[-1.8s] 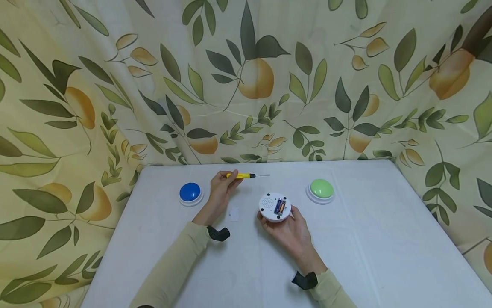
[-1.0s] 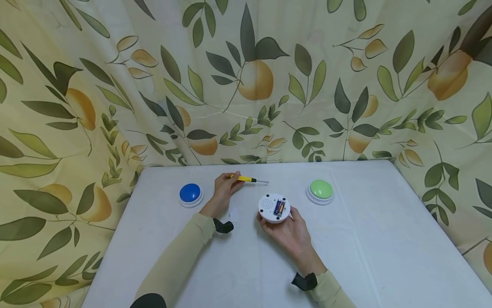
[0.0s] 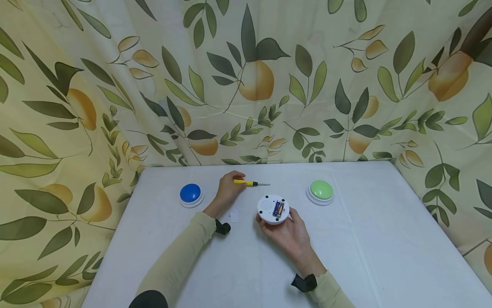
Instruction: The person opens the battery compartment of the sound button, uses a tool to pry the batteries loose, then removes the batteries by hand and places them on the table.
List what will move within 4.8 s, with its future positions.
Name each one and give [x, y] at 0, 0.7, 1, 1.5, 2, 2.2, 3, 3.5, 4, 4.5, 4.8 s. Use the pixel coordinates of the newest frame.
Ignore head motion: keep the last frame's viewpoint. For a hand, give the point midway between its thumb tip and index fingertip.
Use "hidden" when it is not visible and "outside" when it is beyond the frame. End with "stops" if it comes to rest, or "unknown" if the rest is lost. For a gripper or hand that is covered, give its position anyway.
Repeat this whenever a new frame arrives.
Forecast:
pink sound button: [273, 210] [272, 210] [272, 210] [272, 210] [271, 211] [271, 212] [270, 213] [268, 217] [267, 219] stops
small dark battery: [277, 209] [276, 210] [275, 209] [275, 210] [274, 210] [274, 211] [272, 212] [268, 215] [267, 217] [266, 219] [265, 221]
small dark battery: [281, 210] [279, 211] [279, 210] [279, 210] [278, 211] [278, 212] [276, 213] [272, 216] [271, 217] stops
left hand: [254, 180] [254, 183] [253, 184] [253, 184] [252, 182] [254, 182] [275, 201] [276, 210] [276, 212] [273, 216] [272, 215]
right hand: [288, 202] [288, 202] [287, 203] [287, 203] [286, 203] [285, 203] [283, 203] [279, 206] [279, 207] stops

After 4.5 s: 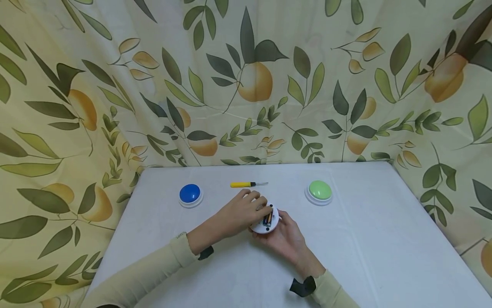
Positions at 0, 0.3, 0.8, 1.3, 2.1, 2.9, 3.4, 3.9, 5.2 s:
pink sound button: [266, 220] [264, 221] [262, 223] [261, 225] [268, 226] [281, 232] stops
small dark battery: [265, 219] [264, 221] [262, 221] [262, 220] [260, 204] [265, 205] [262, 207] [258, 210] [256, 210]
small dark battery: [270, 218] [268, 220] [267, 221] [266, 223] [276, 225] [289, 232] [291, 234] [291, 236] [288, 234]
left hand: [272, 216] [271, 215] [269, 212] [265, 210] [261, 200] [268, 205] [266, 208] [262, 210] [259, 206]
right hand: [277, 207] [275, 208] [274, 210] [273, 211] [283, 215] [297, 222] stops

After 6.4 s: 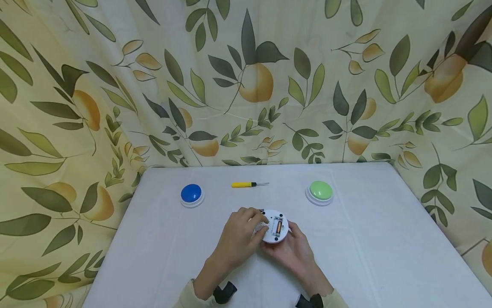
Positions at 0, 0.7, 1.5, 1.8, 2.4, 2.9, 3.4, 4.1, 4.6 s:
small dark battery: [279, 227] [276, 226] [274, 225] [273, 224] [272, 223] [268, 221] [258, 213] [257, 217] [258, 217]
left hand: [276, 225] [283, 235] [284, 236] [284, 234] [279, 231] [271, 224] [261, 214] stops
right hand: [286, 216] [284, 218] [284, 218] [283, 218] [283, 218] [282, 216] [285, 216] [295, 218] [299, 217]

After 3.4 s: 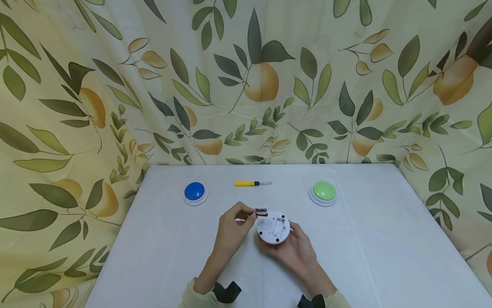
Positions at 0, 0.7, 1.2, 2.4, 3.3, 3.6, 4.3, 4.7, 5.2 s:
pink sound button: [273, 228] [283, 228] [286, 227] [285, 226] [287, 220] [288, 217] [276, 210] [272, 210] [265, 200]
left hand: [264, 215] [263, 216] [265, 217] [265, 222] [264, 222] [265, 217] [274, 198] [274, 204] [266, 201]
right hand: [288, 216] [298, 218] [302, 217] [301, 216] [304, 208] [302, 203] [282, 204] [275, 207] [267, 203]

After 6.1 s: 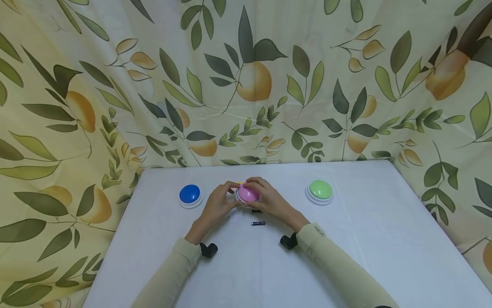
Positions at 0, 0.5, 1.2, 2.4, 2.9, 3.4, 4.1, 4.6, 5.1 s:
pink sound button: [248, 195] [249, 196] [249, 197] [238, 203] stops
blue sound button: [191, 195] [191, 195] [191, 195] [191, 195] [191, 195] [190, 195] [188, 198] [187, 197] [199, 202]
left hand: [250, 195] [249, 196] [249, 196] [223, 188] [200, 190] [197, 197] [198, 196] [199, 193] [210, 194]
right hand: [253, 196] [254, 196] [255, 197] [249, 191] [226, 191] [210, 197] [204, 200] [206, 197] [219, 195]

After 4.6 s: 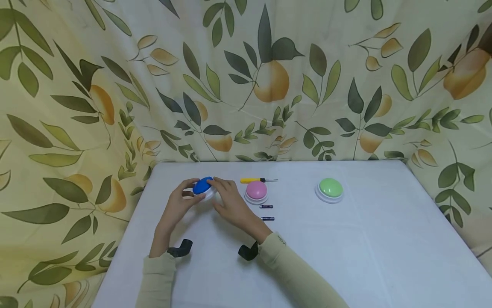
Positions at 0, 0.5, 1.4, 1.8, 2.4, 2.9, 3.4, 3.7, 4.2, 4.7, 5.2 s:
blue sound button: [204, 188] [216, 191] [228, 193] [227, 194] [227, 192] [228, 194] [236, 197] [241, 198] [246, 200] [249, 203] [250, 205]
left hand: [211, 187] [222, 189] [232, 191] [232, 191] [232, 191] [232, 192] [238, 194] [242, 194] [245, 200] [250, 205] [254, 205]
right hand: [218, 192] [231, 189] [242, 192] [241, 192] [241, 192] [242, 192] [249, 193] [253, 192] [259, 193] stops

